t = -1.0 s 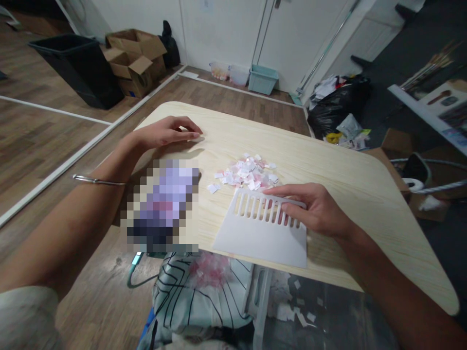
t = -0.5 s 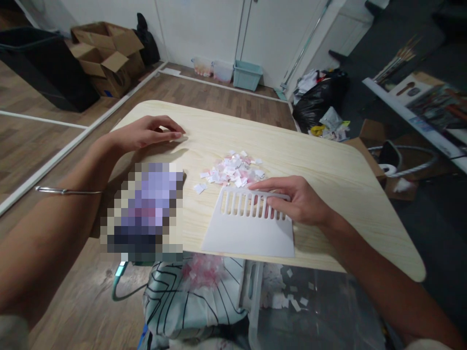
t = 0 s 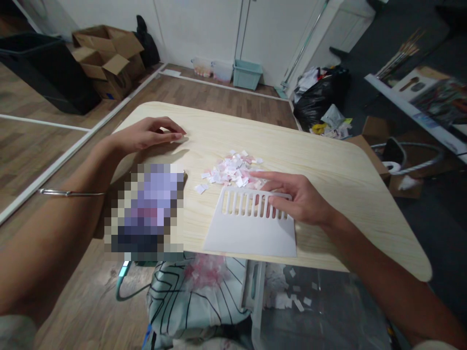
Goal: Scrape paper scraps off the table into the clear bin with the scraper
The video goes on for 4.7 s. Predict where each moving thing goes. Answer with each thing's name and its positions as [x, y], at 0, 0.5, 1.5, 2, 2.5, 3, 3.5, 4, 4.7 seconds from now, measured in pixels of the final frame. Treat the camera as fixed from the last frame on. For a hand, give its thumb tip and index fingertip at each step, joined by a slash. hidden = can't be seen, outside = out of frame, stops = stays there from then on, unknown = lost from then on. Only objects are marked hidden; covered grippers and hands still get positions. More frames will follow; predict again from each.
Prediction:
white slotted plastic scraper: [252, 225] [253, 226] [254, 224] [286, 200] [336, 189] [331, 197] [342, 210] [357, 232] [336, 221]
right hand: [262, 202]/[242, 185] [262, 204]/[242, 188] [263, 203]/[242, 183] [307, 179]/[302, 170] [368, 178]/[356, 168] [369, 180]/[346, 174] [384, 191]/[356, 187] [401, 208]/[368, 207] [368, 203]/[350, 200]

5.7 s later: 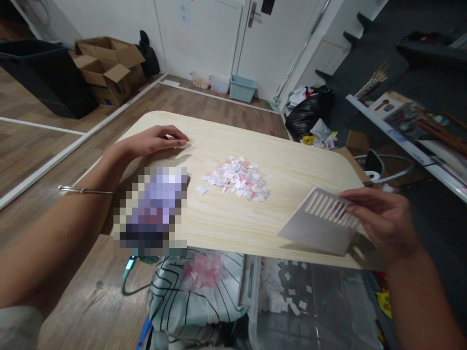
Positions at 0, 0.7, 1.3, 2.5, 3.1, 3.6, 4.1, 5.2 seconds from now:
white slotted plastic scraper: [321, 223] [314, 208] [321, 213] [324, 230] [317, 221] [312, 210] [313, 214] [318, 229]
right hand: [337, 206]/[339, 199] [339, 196]/[328, 190] [349, 198]/[336, 193] [350, 210]/[341, 207] [342, 205]/[337, 200] [337, 198]/[330, 192] [338, 200]/[329, 193] [337, 207]/[327, 206]

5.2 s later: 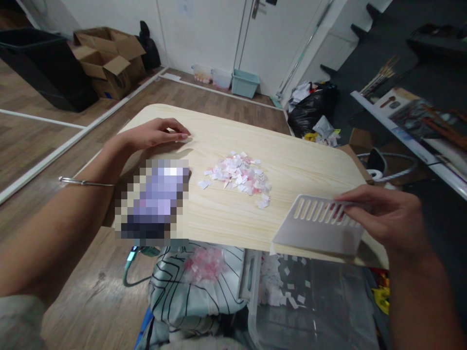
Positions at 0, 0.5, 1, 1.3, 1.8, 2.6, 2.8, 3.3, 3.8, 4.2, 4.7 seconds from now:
white slotted plastic scraper: [320, 226] [315, 218] [313, 213] [315, 218] [290, 199] [300, 187] [298, 191] [302, 207] [305, 215] [300, 189] [303, 193]
right hand: [340, 204]/[330, 202] [336, 198]/[328, 195] [337, 195]/[328, 189] [334, 198]/[326, 192] [300, 179]/[303, 175] [313, 169]/[310, 162] [309, 173]/[304, 169] [305, 183]/[303, 182] [312, 185]/[307, 184] [309, 171]/[309, 165] [316, 172]/[308, 168]

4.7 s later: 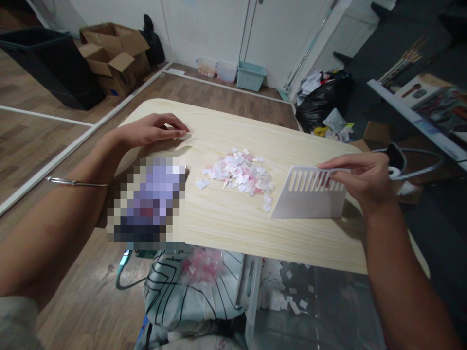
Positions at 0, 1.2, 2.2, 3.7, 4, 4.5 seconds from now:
white slotted plastic scraper: [310, 193] [311, 201] [309, 193] [344, 226] [341, 225] [341, 223]
small white paper scrap: [267, 207] [271, 222] [267, 213] [276, 217] [276, 218] [278, 211]
right hand: [325, 171]/[317, 166] [321, 176]/[319, 172] [326, 171]/[321, 168] [390, 211]/[373, 202] [384, 211]/[361, 203] [384, 210]/[367, 199]

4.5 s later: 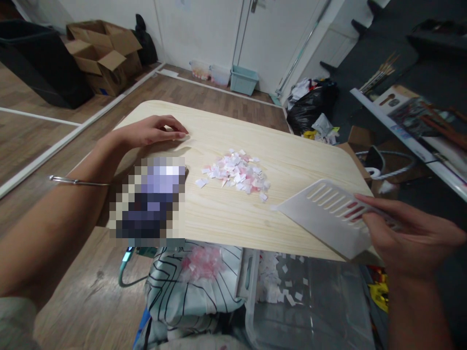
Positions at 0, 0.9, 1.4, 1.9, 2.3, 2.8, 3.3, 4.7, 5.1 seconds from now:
white slotted plastic scraper: [330, 217] [335, 227] [338, 237] [298, 266] [254, 285] [260, 284] [329, 222] hidden [301, 210]
small white paper scrap: [274, 208] [285, 235] hidden hidden hidden hidden hidden hidden hidden
right hand: [365, 204]/[351, 194] [363, 208]/[351, 203] [361, 223]/[363, 212] [326, 252]/[318, 234] [278, 263]/[264, 252] [292, 263]/[278, 252] [360, 220]/[352, 206] unknown

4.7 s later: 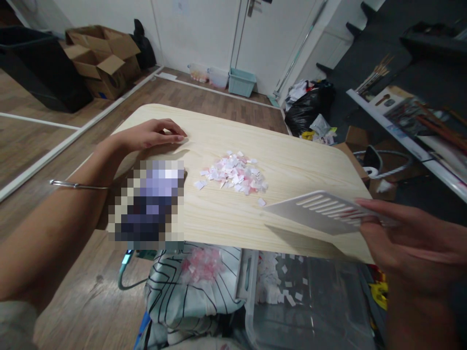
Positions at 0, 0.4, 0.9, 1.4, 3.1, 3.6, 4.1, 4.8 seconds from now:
white slotted plastic scraper: hidden [298, 211] [306, 225] [328, 243] hidden [301, 251] [290, 252] [290, 253]

